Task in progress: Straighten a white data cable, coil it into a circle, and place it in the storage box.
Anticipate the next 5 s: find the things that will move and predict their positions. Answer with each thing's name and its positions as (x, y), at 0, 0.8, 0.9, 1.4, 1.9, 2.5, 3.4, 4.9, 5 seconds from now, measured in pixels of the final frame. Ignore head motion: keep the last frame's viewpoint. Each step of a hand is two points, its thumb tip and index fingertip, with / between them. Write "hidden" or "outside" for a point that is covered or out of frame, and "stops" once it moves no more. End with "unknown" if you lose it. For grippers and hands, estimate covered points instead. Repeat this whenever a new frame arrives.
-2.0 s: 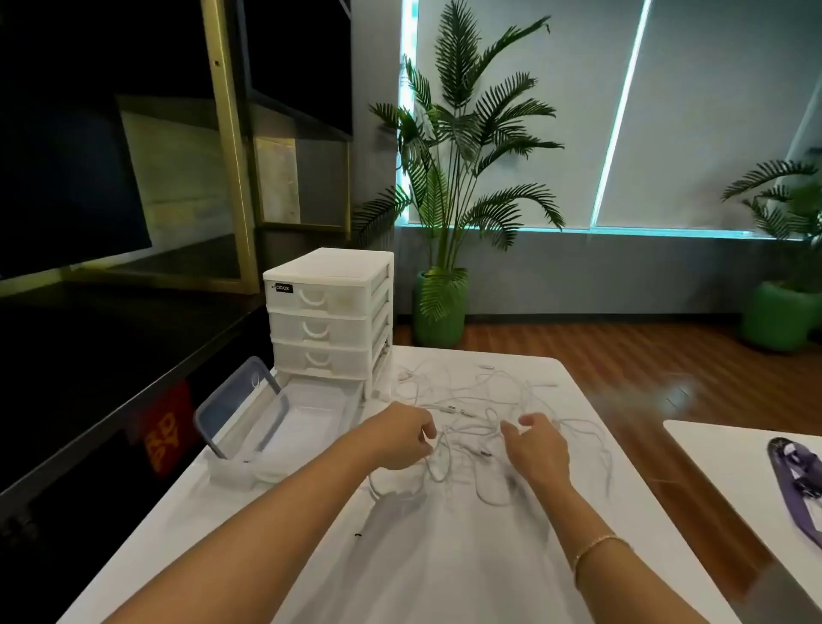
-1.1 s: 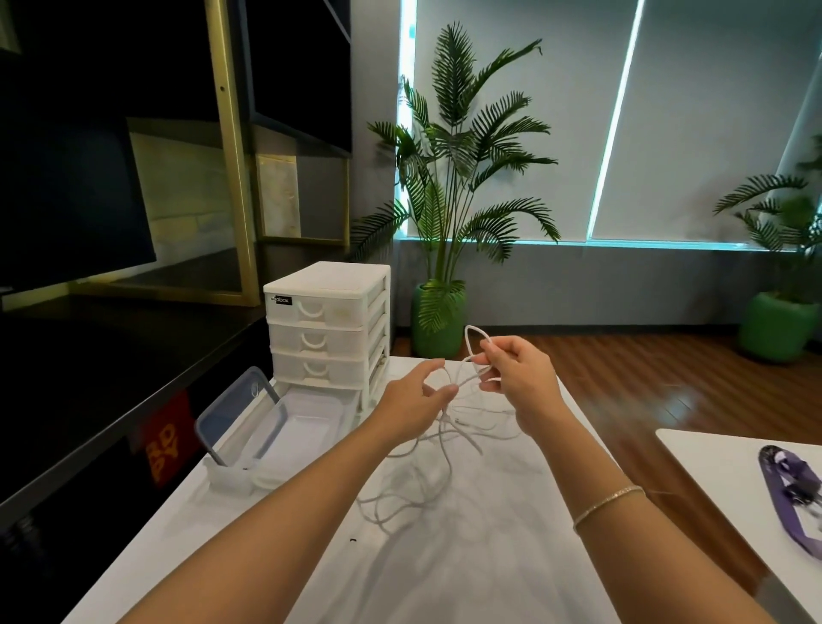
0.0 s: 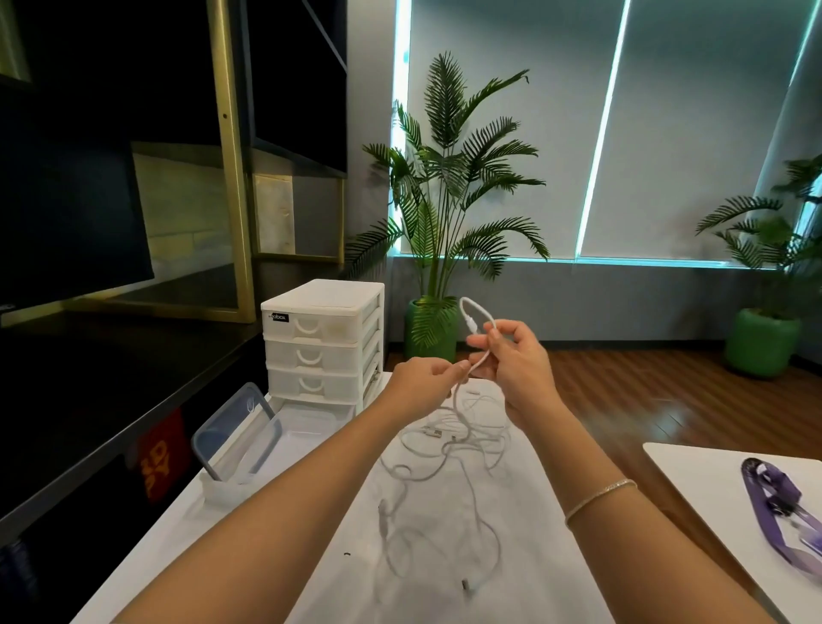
white USB data cable: (462, 392) (501, 382) (501, 375) (515, 384) (475, 488) (507, 478) (543, 490) (519, 531) (519, 535)
white data cable: (407, 471) (393, 471) (390, 474) (383, 456) (405, 477) (413, 492) (396, 528) (344, 453) (344, 453)
left hand: (469, 355)/(466, 382) (418, 392)/(410, 423) (399, 396)/(393, 429) (370, 380)/(384, 387) (389, 350)/(403, 348) (405, 373)/(414, 373) (428, 521)/(429, 491) (466, 383)/(482, 404) (463, 384)/(480, 409)
right hand: (491, 326)/(482, 326) (623, 267)/(618, 263) (635, 257)/(630, 254) (644, 245)/(631, 242) (460, 425)/(482, 424) (545, 283)/(526, 308) (572, 229)/(554, 255) (493, 374)/(495, 411) (490, 385)/(492, 423)

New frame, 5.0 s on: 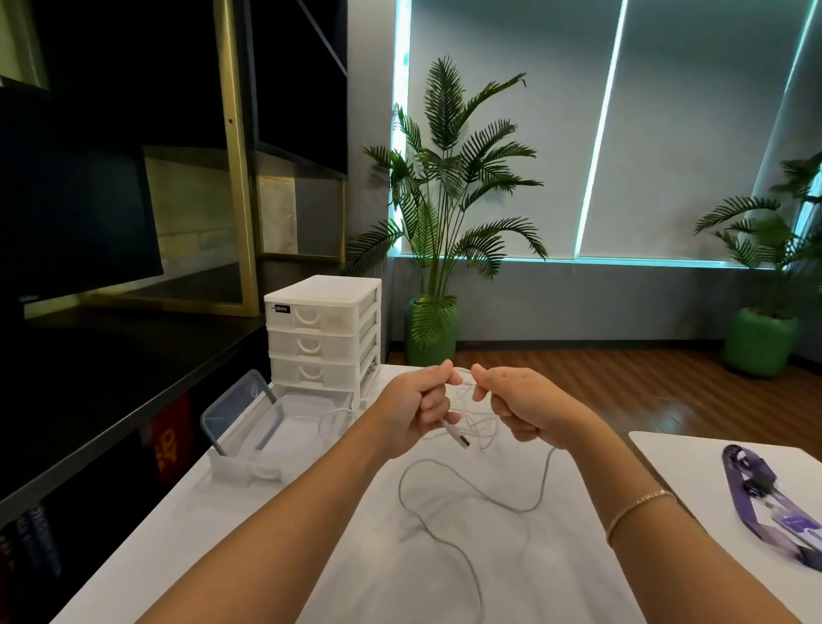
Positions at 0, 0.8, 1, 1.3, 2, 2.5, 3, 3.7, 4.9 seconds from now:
white USB data cable: (495, 495) (466, 493) (469, 486) (477, 488) (433, 456) (439, 458) (449, 450) (430, 438) (439, 435)
left hand: (446, 364)/(461, 384) (446, 399)/(465, 426) (458, 409)/(470, 433) (441, 404)/(457, 435) (417, 404)/(441, 408) (438, 427)/(458, 442) (440, 418)/(442, 449) (419, 396)/(441, 412) (440, 403)/(450, 419)
right hand: (471, 364)/(473, 399) (439, 479)/(444, 487) (447, 461)/(458, 474) (474, 395)/(484, 408) (435, 462)/(426, 443) (436, 455)/(436, 461) (445, 426)/(448, 430) (438, 417)/(425, 430) (429, 438)/(432, 448)

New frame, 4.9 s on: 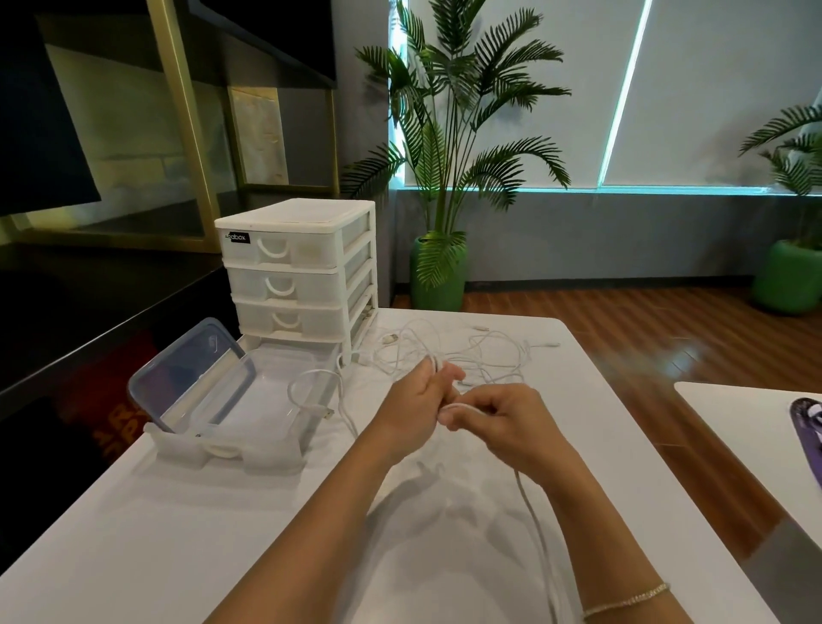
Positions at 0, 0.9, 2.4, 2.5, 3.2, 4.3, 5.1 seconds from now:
white USB data cable: (451, 403) (450, 410) (447, 408) (450, 404) (451, 415) (423, 386) (439, 402)
left hand: (451, 360)/(465, 380) (432, 354)/(430, 397) (451, 368)/(450, 363) (459, 377)/(456, 386) (451, 371)/(444, 416) (389, 342)/(391, 370) (434, 380)/(441, 375)
right hand: (437, 408)/(440, 422) (453, 378)/(435, 366) (432, 417)/(428, 417) (442, 409)/(437, 419) (460, 373)/(447, 378) (454, 381)/(440, 379) (439, 421)/(443, 429)

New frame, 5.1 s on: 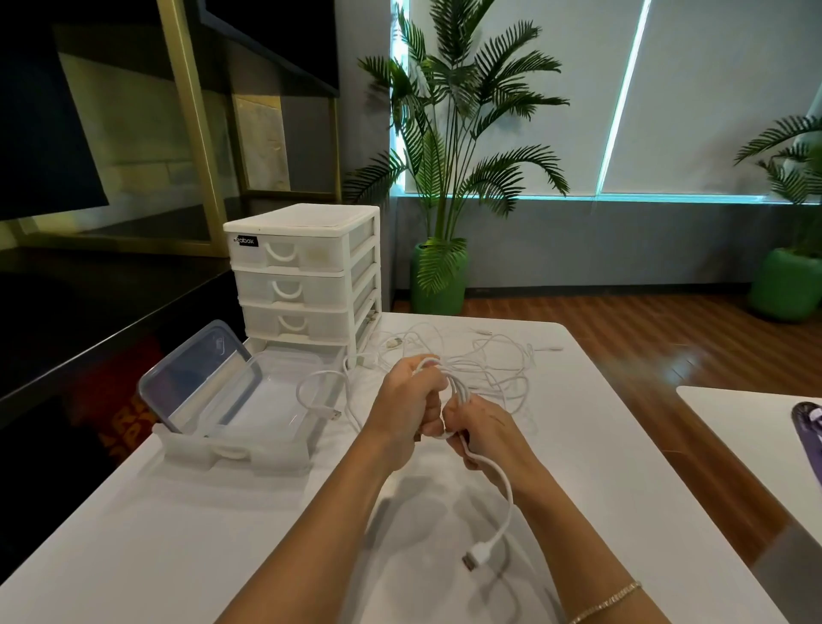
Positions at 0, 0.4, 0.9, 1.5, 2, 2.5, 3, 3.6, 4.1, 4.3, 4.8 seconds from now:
white USB data cable: (447, 403) (444, 401) (429, 393) (440, 394) (440, 386) (446, 389) (480, 411) (475, 407) (441, 387) (444, 389) (452, 378)
left hand: (441, 382)/(448, 376) (440, 380)/(436, 390) (431, 352)/(450, 373) (453, 358)/(446, 373) (449, 349)/(439, 366) (442, 344)/(442, 371) (486, 382)/(483, 389) (489, 378)/(478, 379) (445, 353)/(433, 355) (447, 358)/(441, 360) (458, 362)/(464, 361)
right hand: (447, 422)/(451, 430) (446, 402)/(441, 412) (441, 392)/(423, 367) (484, 355)/(468, 397) (507, 347)/(481, 361) (524, 347)/(503, 355) (522, 375)/(492, 385) (481, 406)/(476, 407) (450, 382)/(462, 382) stops

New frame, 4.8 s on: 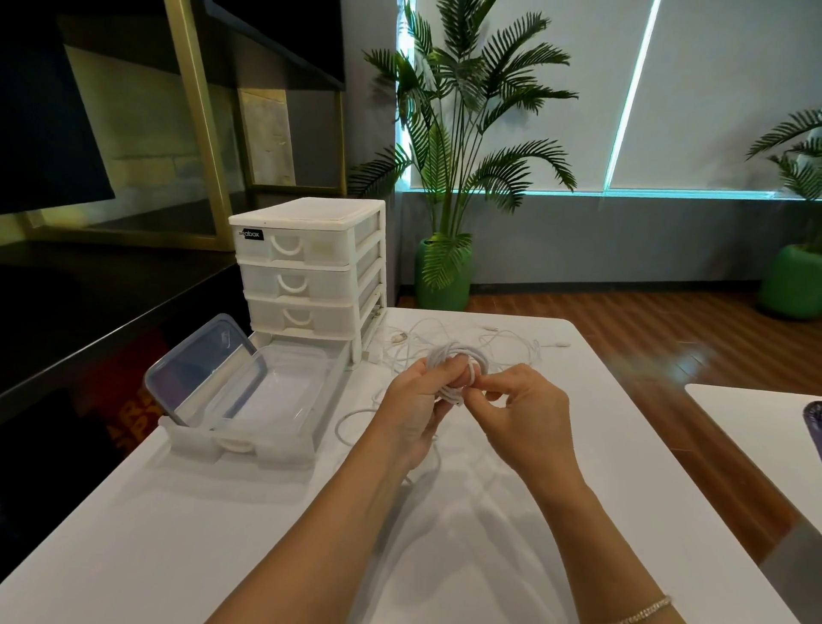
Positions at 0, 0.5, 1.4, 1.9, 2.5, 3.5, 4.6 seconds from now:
white USB data cable: (459, 373) (461, 374) (476, 398) (481, 418) (458, 392) (472, 391) (464, 394)
left hand: (465, 357)/(471, 356) (465, 355)/(466, 353) (489, 390)/(481, 365) (489, 390)/(501, 360) (435, 359)/(435, 361) (478, 374)/(478, 369) (473, 368)/(471, 365)
right hand: (462, 379)/(463, 374) (503, 351)/(486, 381) (511, 351)/(488, 371) (493, 375)/(477, 388) (439, 397)/(466, 360) (481, 378)/(484, 373) (486, 382)/(481, 397)

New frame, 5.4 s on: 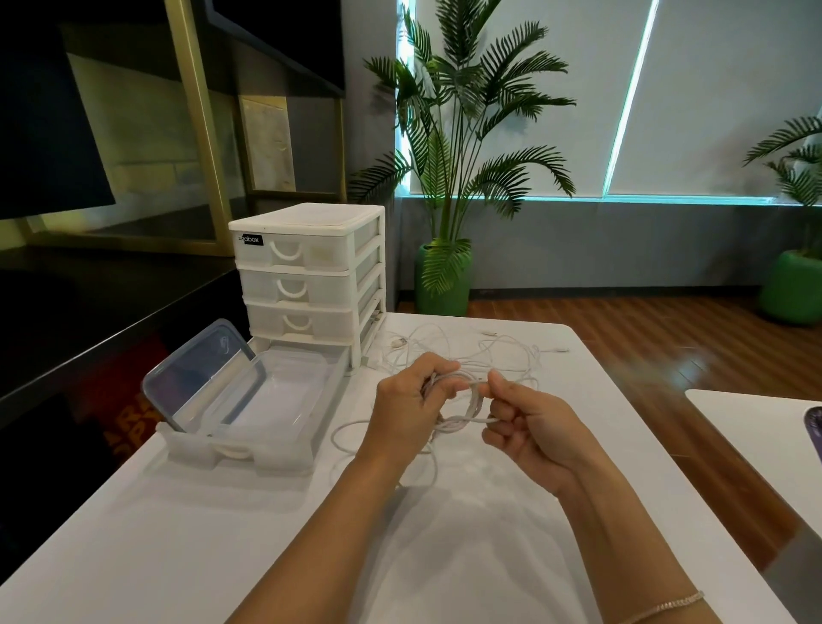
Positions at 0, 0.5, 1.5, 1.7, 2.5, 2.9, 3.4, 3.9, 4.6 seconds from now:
white USB data cable: (455, 401) (462, 396) (472, 419) (474, 421) (459, 412) (451, 397) (445, 394) (441, 394) (466, 396)
left hand: (460, 373)/(460, 365) (455, 368)/(457, 374) (496, 423)/(477, 395) (505, 425)/(481, 398) (476, 392)/(454, 384) (471, 370)/(458, 377) (473, 369)/(450, 369) (463, 367)/(450, 366) (473, 373)/(461, 370)
right hand: (483, 373)/(474, 392) (504, 360)/(489, 375) (483, 381)/(479, 400) (480, 386)/(480, 401) (462, 404)/(472, 379) (464, 394)/(474, 387) (459, 392)/(458, 398) (467, 392)/(465, 397) (472, 402)/(492, 378)

